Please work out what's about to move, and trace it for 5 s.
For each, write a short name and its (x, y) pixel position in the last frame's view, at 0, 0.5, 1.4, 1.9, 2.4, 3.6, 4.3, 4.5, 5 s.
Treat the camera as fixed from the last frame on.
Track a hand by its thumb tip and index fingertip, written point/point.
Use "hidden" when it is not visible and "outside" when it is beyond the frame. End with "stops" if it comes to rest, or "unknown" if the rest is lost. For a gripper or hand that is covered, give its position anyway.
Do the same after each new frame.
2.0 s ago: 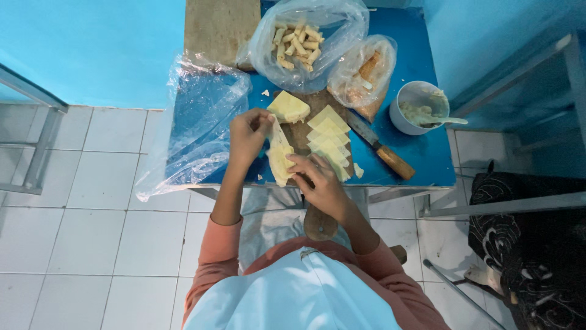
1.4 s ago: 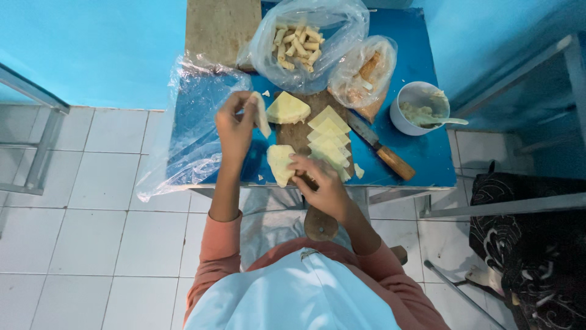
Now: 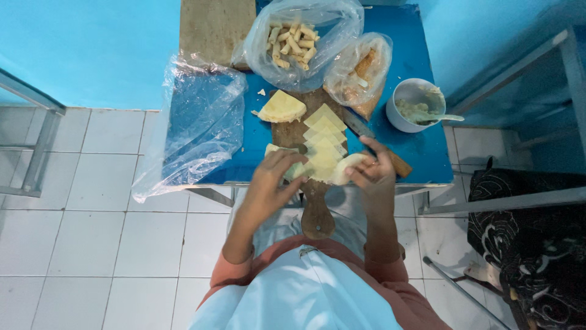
thin yellow pastry wrapper: (348, 169) (349, 168) (324, 167) (330, 174) stops
left hand: (304, 180)/(304, 160) (287, 172)/(288, 166) (302, 174)/(310, 168) (302, 189)/(311, 174) (321, 197)/(322, 186) stops
right hand: (347, 171)/(364, 139) (357, 164)/(366, 141) (343, 176)/(338, 172) (353, 186)/(343, 180) (439, 113)/(417, 112) (445, 115)/(432, 119) (443, 115)/(425, 113) (447, 125)/(425, 127) (451, 123)/(432, 126)

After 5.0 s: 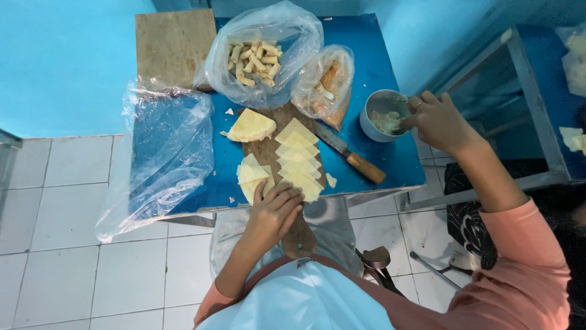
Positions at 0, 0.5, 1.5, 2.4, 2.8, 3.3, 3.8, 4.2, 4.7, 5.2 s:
right hand: (420, 123)/(403, 127) (423, 112)/(413, 114) (323, 182)/(303, 175) (326, 169)/(307, 164) (321, 172)/(307, 156) (322, 167)/(311, 154) (378, 140)/(368, 125) (419, 129)/(396, 127) (412, 119)/(397, 116) (398, 123)/(388, 118)

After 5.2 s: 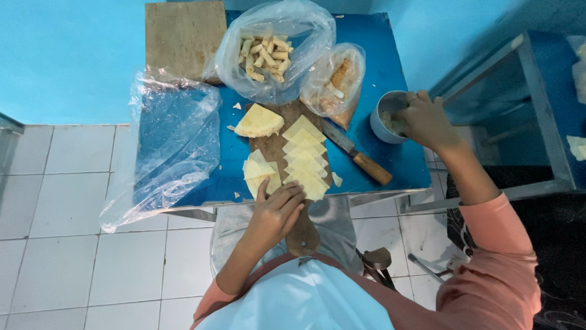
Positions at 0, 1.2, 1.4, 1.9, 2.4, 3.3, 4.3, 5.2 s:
left hand: (300, 207)/(302, 197) (301, 206)/(304, 196) (301, 206)/(304, 196) (301, 207)/(305, 196) (304, 206)/(305, 194) (302, 177)/(300, 167) (301, 177)/(300, 167) (297, 177)/(297, 166)
right hand: (403, 125)/(393, 119) (414, 118)/(409, 120) (418, 116)/(413, 115) (417, 122)/(415, 122) (362, 153)/(342, 149) (327, 160)/(311, 156) (333, 152)/(320, 142) (448, 105)/(431, 89)

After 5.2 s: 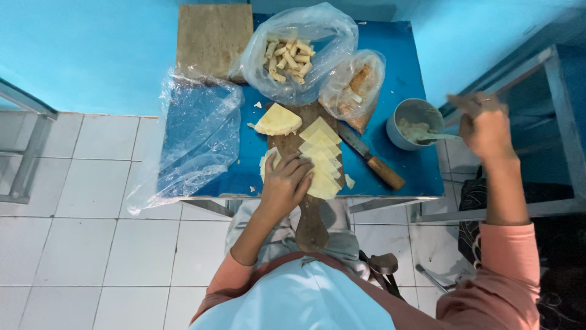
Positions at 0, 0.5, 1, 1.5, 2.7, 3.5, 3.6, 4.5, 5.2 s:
plastic cup of paste: (415, 125) (415, 125) (400, 120) stops
pale green plastic spoon: (439, 137) (419, 136) stops
left hand: (309, 177)/(311, 167) (309, 179)/(310, 169) (309, 179)/(310, 168) (310, 180)/(311, 169) (314, 177)/(314, 165) (321, 166)/(314, 150) (322, 166)/(314, 150) (321, 166)/(314, 150) (312, 164)/(312, 153)
right hand: (467, 115)/(451, 99) (443, 136)/(441, 103) (436, 129)/(425, 118) (455, 126)/(442, 122) (345, 144)/(331, 133) (341, 138)/(323, 122) (343, 146)/(328, 122) (344, 158)/(325, 137) (341, 174)/(326, 157)

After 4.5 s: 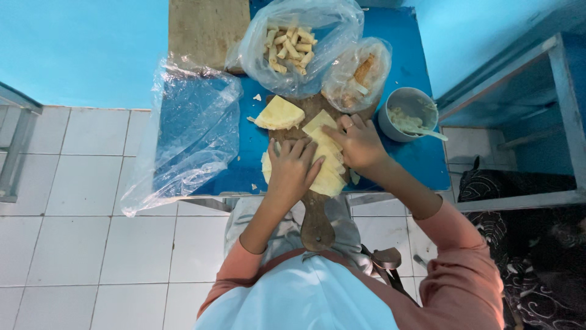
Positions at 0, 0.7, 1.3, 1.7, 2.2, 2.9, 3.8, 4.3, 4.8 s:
small stack of pastry wrappers: (266, 165) (266, 165) (266, 165) (281, 166) (282, 142) (278, 109) stops
white plastic spoon: (361, 88) (361, 88) (361, 88) (361, 88) (359, 84) (356, 78) (388, 83) (346, 174) (343, 177)
left hand: (321, 160)/(314, 143) (312, 158)/(313, 147) (308, 157)/(311, 142) (281, 160)/(269, 140) (283, 147)/(278, 133) (306, 167)/(299, 152) (310, 189)/(300, 178) (304, 180)/(302, 173) (308, 178)/(303, 172)
right hand: (345, 152)/(325, 130) (342, 168)/(326, 150) (348, 172)/(331, 160) (365, 89)/(370, 61) (369, 78)/(376, 57) (369, 70)/(372, 51) (414, 76)/(426, 63) (369, 169)/(377, 156) (364, 185)/(375, 177)

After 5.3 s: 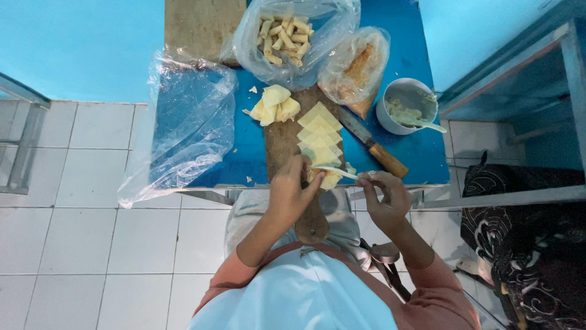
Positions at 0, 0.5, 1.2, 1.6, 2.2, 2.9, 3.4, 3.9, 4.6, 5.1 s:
white plastic spoon: (341, 171) (341, 172) (389, 103) (372, 88) (358, 81) stops
left hand: (320, 174)/(308, 164) (309, 175)/(305, 164) (311, 174)/(309, 159) (312, 174)/(311, 159) (315, 176)/(312, 162) (315, 182)/(317, 163) (317, 182)/(318, 165) (316, 185)/(316, 179) (315, 188)/(316, 176) (314, 195)/(314, 179)
right hand: (363, 180)/(373, 173) (364, 181)/(373, 173) (409, 109)/(424, 98) (397, 92)/(402, 75) (335, 180)/(347, 155) (331, 180)/(342, 159) (328, 184)/(336, 165) (324, 188)/(334, 164) (322, 193)/(326, 172) (325, 185)/(326, 167)

